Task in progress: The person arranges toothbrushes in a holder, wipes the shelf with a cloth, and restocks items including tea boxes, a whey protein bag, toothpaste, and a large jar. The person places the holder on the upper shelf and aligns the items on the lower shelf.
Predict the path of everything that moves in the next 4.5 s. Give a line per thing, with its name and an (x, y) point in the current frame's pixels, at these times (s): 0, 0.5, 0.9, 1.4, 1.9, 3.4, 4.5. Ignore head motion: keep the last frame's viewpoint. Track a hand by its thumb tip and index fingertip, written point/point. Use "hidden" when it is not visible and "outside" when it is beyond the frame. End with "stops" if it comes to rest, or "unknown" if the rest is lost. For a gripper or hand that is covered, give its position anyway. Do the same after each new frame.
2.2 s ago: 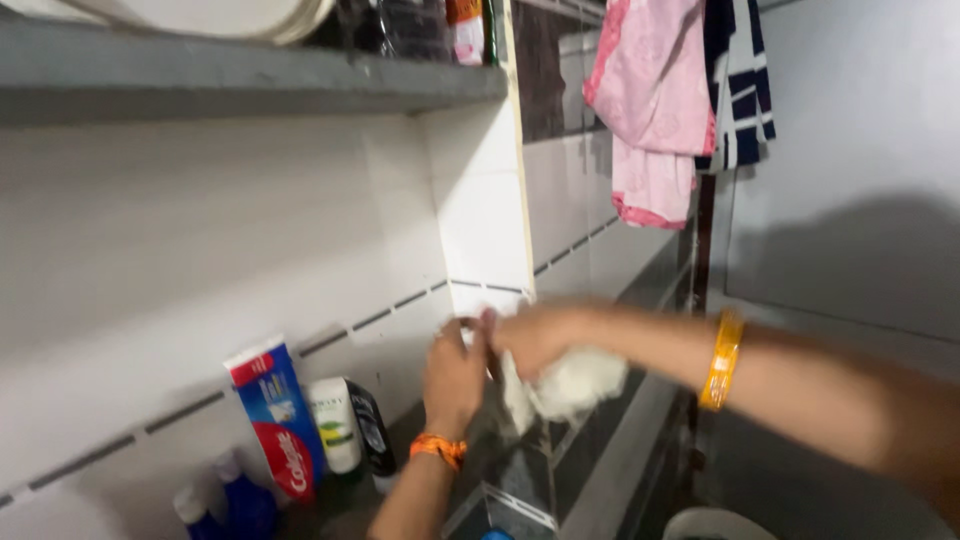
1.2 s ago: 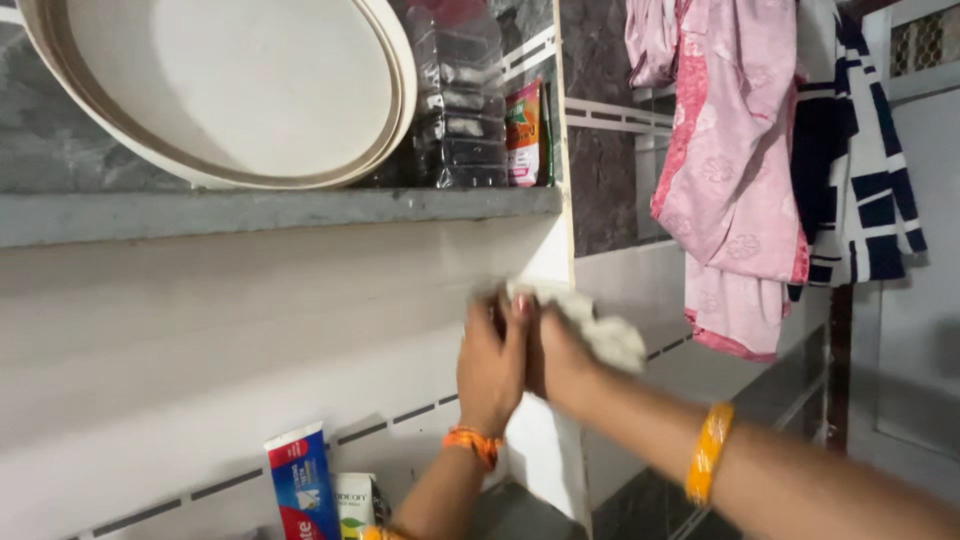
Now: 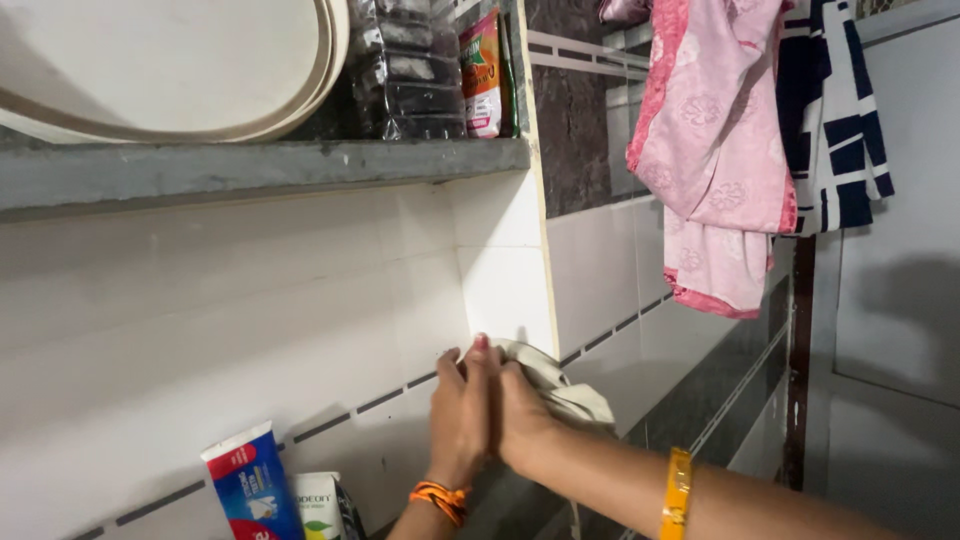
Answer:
off-white cleaning cloth: (555, 390) (582, 392) (573, 464) (528, 529) (544, 515) (296, 268) (503, 521)
left hand: (479, 337)/(455, 347) (501, 339)/(471, 346) (499, 405)/(473, 426) (484, 409)/(446, 423) (487, 397)/(471, 427) (190, 292)/(159, 233) (415, 431)/(373, 427)
right hand: (492, 375)/(496, 359) (510, 381)/(520, 359) (502, 485)/(497, 468) (482, 502)/(476, 462) (508, 481)/(502, 469) (292, 297)/(284, 234) (419, 430)/(388, 409)

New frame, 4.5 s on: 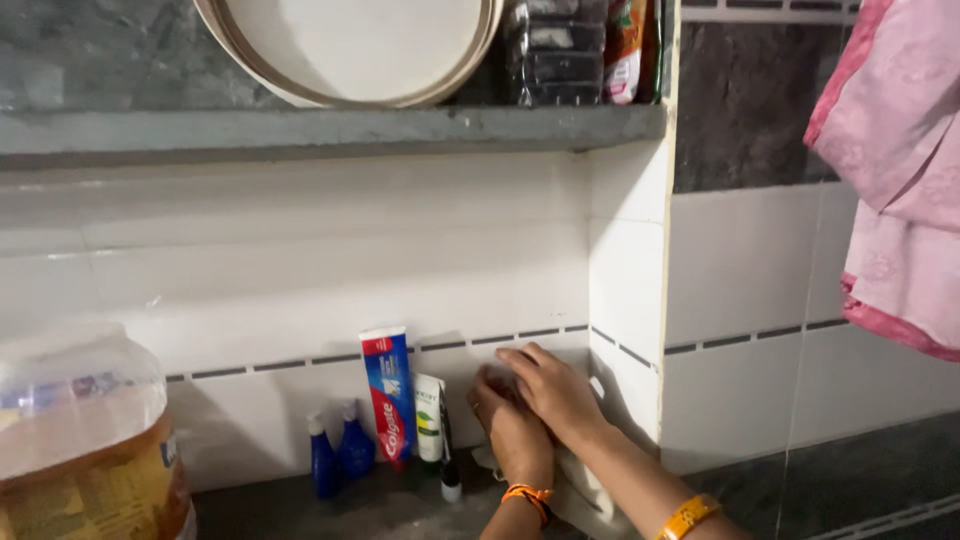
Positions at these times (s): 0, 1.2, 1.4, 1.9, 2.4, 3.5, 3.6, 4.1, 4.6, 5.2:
off-white cleaning cloth: (578, 489) (578, 480) (580, 482) (581, 470) (553, 470) (571, 487) (573, 492) (575, 492) (584, 494) (577, 477)
left hand: (516, 379)/(485, 365) (518, 390)/(487, 374) (519, 391)/(487, 375) (558, 402)/(533, 361) (530, 407)/(504, 356) (529, 418)/(501, 366) (524, 415)/(499, 360) (524, 423)/(502, 380) (535, 451)/(504, 421) (529, 442)/(500, 399)
right hand: (522, 380)/(500, 354) (524, 380)/(515, 358) (527, 387)/(515, 361) (540, 353)/(533, 345) (544, 381)/(518, 356) (526, 389)/(511, 370) (527, 389)/(510, 365) (536, 395)/(513, 365) (521, 429)/(491, 394) (525, 403)/(493, 358)

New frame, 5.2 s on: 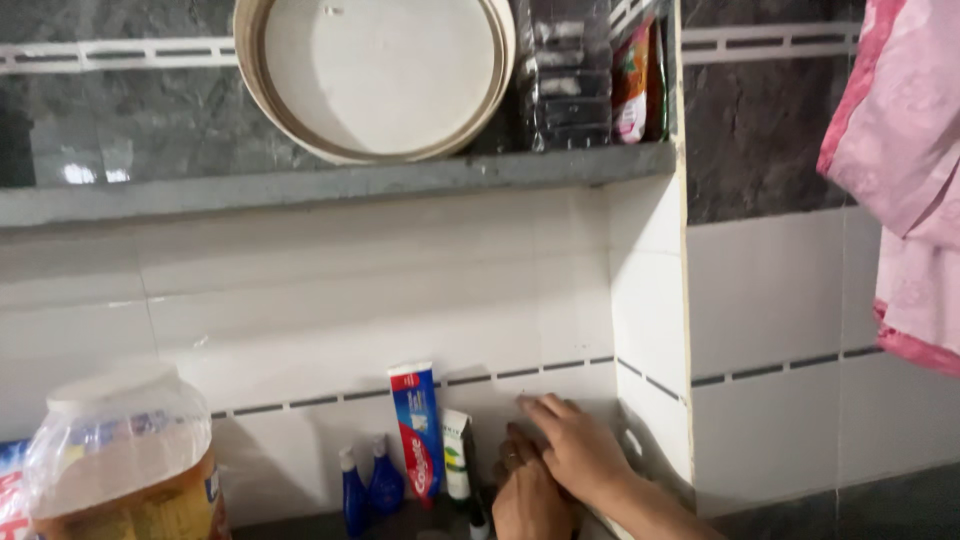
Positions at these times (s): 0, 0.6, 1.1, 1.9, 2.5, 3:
off-white cleaning cloth: (607, 517) (597, 522) (597, 525) (608, 538) (572, 363) (568, 462)
left hand: (558, 481)/(528, 437) (557, 468)/(517, 405) (556, 466)/(518, 405) (556, 468)/(527, 421) (496, 317)/(503, 282) (499, 331)/(505, 288)
right hand: (551, 441)/(518, 396) (541, 422)/(530, 400) (546, 431)/(529, 399) (569, 441)/(550, 417) (573, 357)/(560, 315) (584, 477)/(564, 445)

